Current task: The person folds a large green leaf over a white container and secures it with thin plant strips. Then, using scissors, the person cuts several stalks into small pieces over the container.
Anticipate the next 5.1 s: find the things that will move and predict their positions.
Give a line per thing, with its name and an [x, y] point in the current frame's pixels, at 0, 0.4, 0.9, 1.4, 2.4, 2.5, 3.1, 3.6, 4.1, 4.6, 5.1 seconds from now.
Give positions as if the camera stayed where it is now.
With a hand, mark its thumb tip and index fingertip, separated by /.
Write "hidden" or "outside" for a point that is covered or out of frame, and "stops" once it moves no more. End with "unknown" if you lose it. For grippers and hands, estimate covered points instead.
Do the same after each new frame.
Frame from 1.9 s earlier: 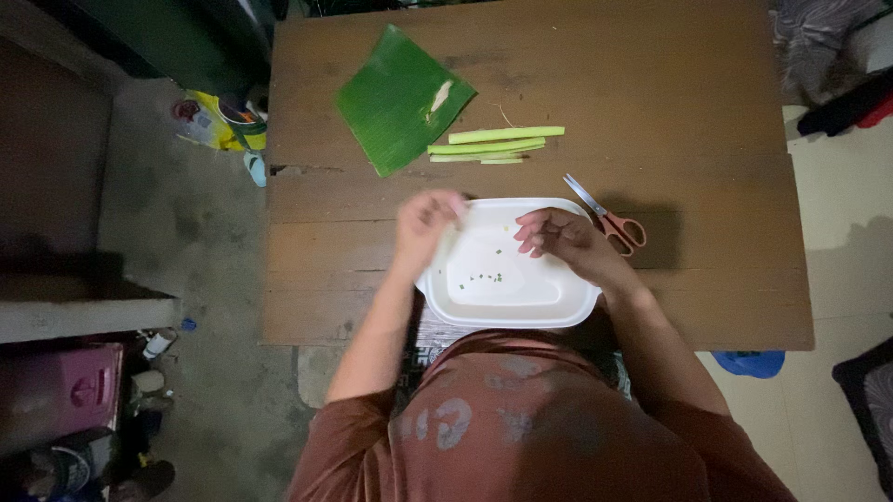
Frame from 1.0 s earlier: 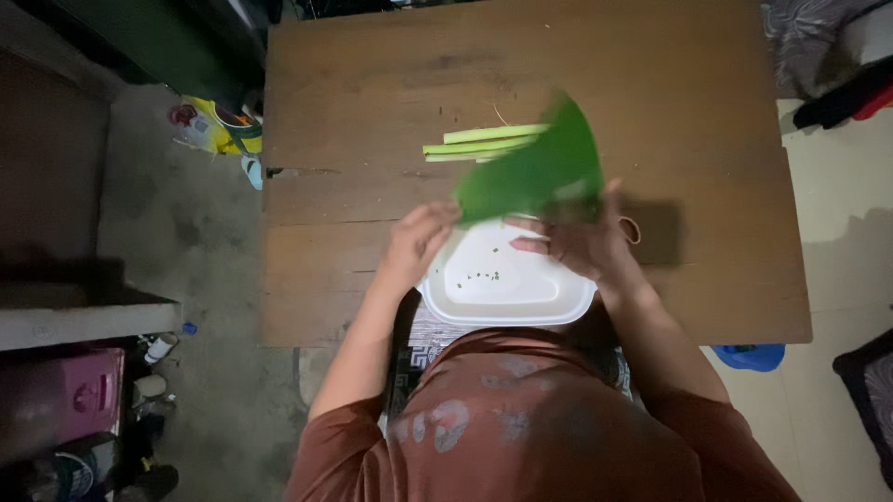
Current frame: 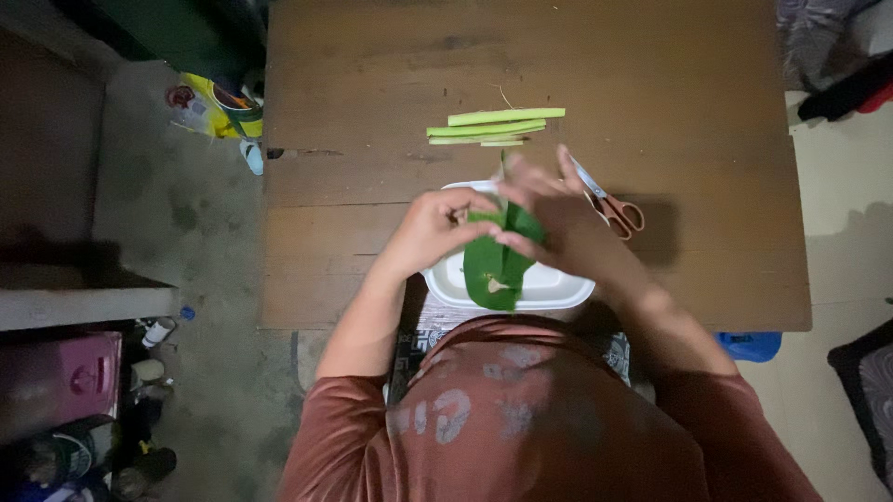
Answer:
large green banana leaf: [500, 258] [501, 262] [499, 260] [496, 263] [491, 254] [490, 241] [490, 248] [499, 263] [523, 259] [507, 255] [503, 254]
left hand: [487, 227]/[490, 209] [482, 212]/[486, 205] [483, 209]/[480, 200] [490, 203]/[483, 194] [484, 202]/[482, 196] [480, 198]/[480, 192] [482, 190]/[485, 190] [419, 132]/[426, 131] [425, 139]/[430, 136] [493, 203]/[491, 196] [492, 201]/[488, 195]
right hand: [501, 243]/[497, 185] [494, 226]/[502, 218] [493, 210]/[500, 201] [499, 206]/[502, 202] [497, 208]/[504, 201] [501, 213]/[510, 193] [499, 201]/[501, 191] [544, 251]/[536, 240] [535, 233]/[530, 220] [508, 210]/[514, 203] [502, 212]/[512, 207]

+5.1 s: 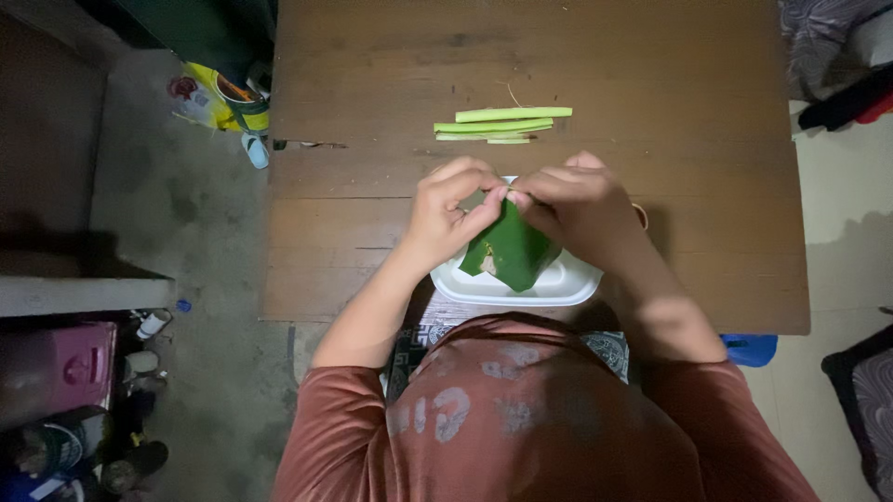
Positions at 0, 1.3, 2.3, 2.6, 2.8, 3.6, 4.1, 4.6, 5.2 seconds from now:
large green banana leaf: [512, 245] [537, 274] [527, 250] [520, 248] [518, 248] [501, 228] [554, 205] [537, 263] [526, 245]
thin green leaf strip: hidden hidden hidden hidden hidden hidden [381, 128] [426, 142] hidden
left hand: [501, 193]/[498, 187] [294, 79]/[306, 88] [499, 190]/[499, 185] [497, 192]/[497, 185] [498, 192]/[496, 186] [493, 172]/[495, 174] [325, 83]/[339, 90] [411, 116]/[416, 115] [493, 169]/[493, 170]
right hand: [511, 204]/[521, 200] [581, 289]/[567, 286] [514, 194]/[521, 185] [513, 191]/[523, 182] [514, 195]/[521, 186] [506, 205]/[516, 197] [622, 228]/[617, 227] [537, 197]/[541, 188] [509, 174]/[516, 168]

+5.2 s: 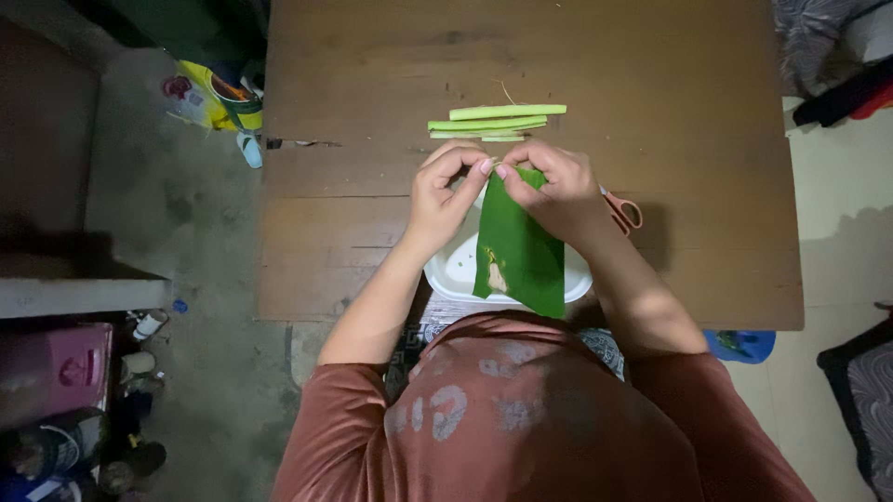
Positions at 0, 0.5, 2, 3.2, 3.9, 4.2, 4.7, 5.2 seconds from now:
large green banana leaf: [520, 243] [517, 241] [581, 241] [518, 241] [514, 245] [509, 236] [543, 256] [517, 222]
thin green leaf strip: hidden hidden hidden hidden hidden [434, 153] [418, 138] hidden
left hand: [487, 167]/[486, 167] [484, 174]/[484, 167] [287, 87]/[297, 85] [485, 171]/[483, 165] [478, 165]/[481, 165] [411, 113]/[420, 112] [405, 110]/[409, 110] [481, 158]/[484, 157]
right hand: [503, 172]/[510, 165] [502, 172]/[509, 162] [653, 150]/[658, 146] [498, 172]/[505, 164] [492, 176]/[501, 173] [540, 198]/[542, 193] [537, 193]/[540, 182] [496, 165]/[503, 155]

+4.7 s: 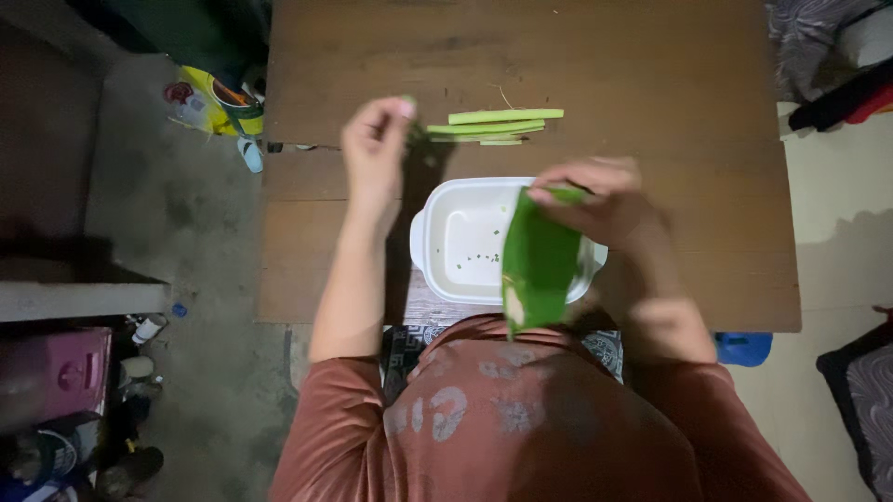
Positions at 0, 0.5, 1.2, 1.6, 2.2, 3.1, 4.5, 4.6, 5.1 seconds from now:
large green banana leaf: [541, 258] [515, 225] [511, 226] [486, 205] [560, 228] [510, 241] [519, 203] [533, 214] [547, 271]
thin green leaf strip: hidden hidden hidden [465, 162] [307, 146] hidden hidden hidden hidden
thin green leaf strip: hidden hidden hidden hidden hidden hidden [431, 145] [406, 132] [431, 154]
left hand: [405, 116]/[409, 115] [479, 162]/[482, 162] [478, 166]/[481, 168] [450, 141]/[458, 143] [267, 102]/[278, 104] [471, 172]/[476, 162] [392, 103]/[402, 106] [371, 92]/[381, 97] [405, 120]/[413, 119]
right hand: [535, 196]/[538, 186] [494, 169]/[501, 159] [491, 175]/[499, 166] [506, 181]/[512, 182] [612, 164]/[626, 168] [515, 178]/[515, 169] [574, 198]/[572, 197] [582, 210]/[579, 207] [539, 204]/[535, 194]

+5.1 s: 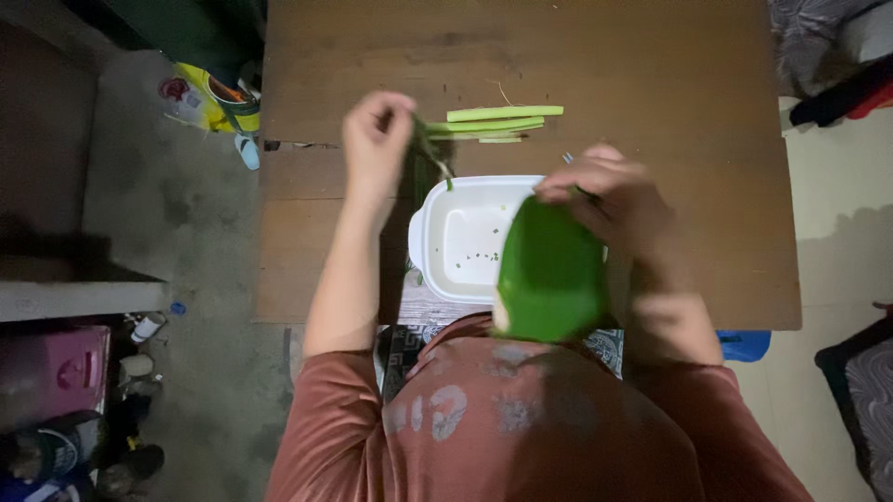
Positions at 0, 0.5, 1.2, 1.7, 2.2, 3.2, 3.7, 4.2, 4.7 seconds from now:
large green banana leaf: [550, 271] [525, 232] [514, 229] [525, 228] [576, 262] [527, 238] [510, 219] [527, 186] [546, 275]
thin green leaf strip: hidden hidden hidden [448, 157] [326, 130] hidden hidden hidden hidden
thin green leaf strip: hidden hidden hidden hidden hidden hidden hidden [415, 121] [381, 111]
left hand: [407, 115]/[415, 114] [492, 175]/[492, 166] [487, 175]/[489, 167] [420, 126]/[428, 122] [298, 108]/[307, 113] [497, 182]/[497, 172] [497, 177]/[495, 168] [388, 106]/[398, 101] [349, 89]/[357, 89]
right hand: [543, 203]/[539, 193] [508, 178]/[511, 172] [501, 174]/[510, 171] [545, 197]/[549, 197] [594, 197]/[595, 191] [517, 181]/[519, 169] [508, 178]/[519, 176] [595, 189]/[592, 188] [576, 196]/[575, 195]

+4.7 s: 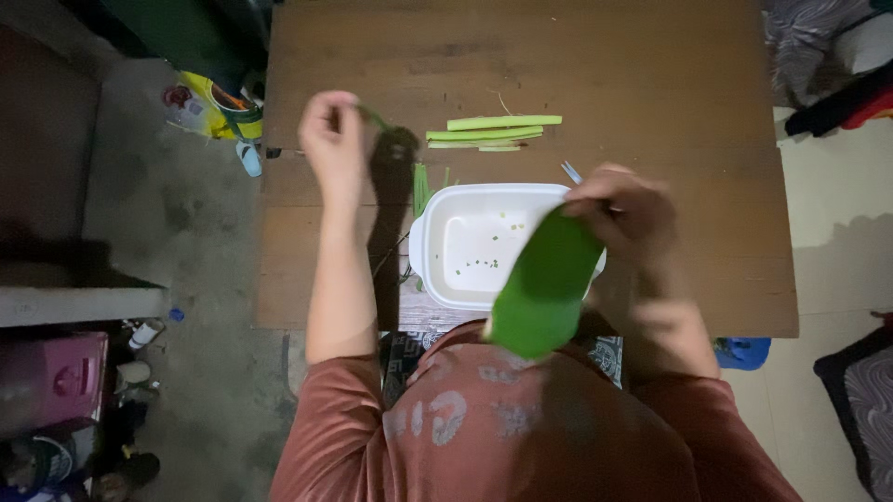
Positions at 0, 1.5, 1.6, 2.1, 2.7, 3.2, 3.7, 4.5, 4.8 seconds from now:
large green banana leaf: [544, 283] [521, 254] [522, 253] [517, 247] [496, 241] [564, 272] [528, 234] [497, 231] [484, 223]
thin green leaf strip: hidden hidden hidden hidden [471, 180] [282, 147] [412, 190] hidden hidden
left hand: [348, 102]/[356, 102] [490, 205]/[492, 192] [489, 204]/[491, 190] [487, 198]/[488, 188] [455, 163]/[461, 158] [251, 115]/[258, 119] [422, 175]/[416, 172] [494, 184]/[492, 177] [468, 154]/[476, 154]
right hand: [572, 205]/[571, 204] [506, 198]/[507, 188] [504, 198]/[510, 188] [507, 196]/[506, 189] [508, 226]/[509, 218] [597, 203]/[594, 193] [527, 178]/[527, 167] [505, 182]/[514, 177] [513, 207]/[518, 202]

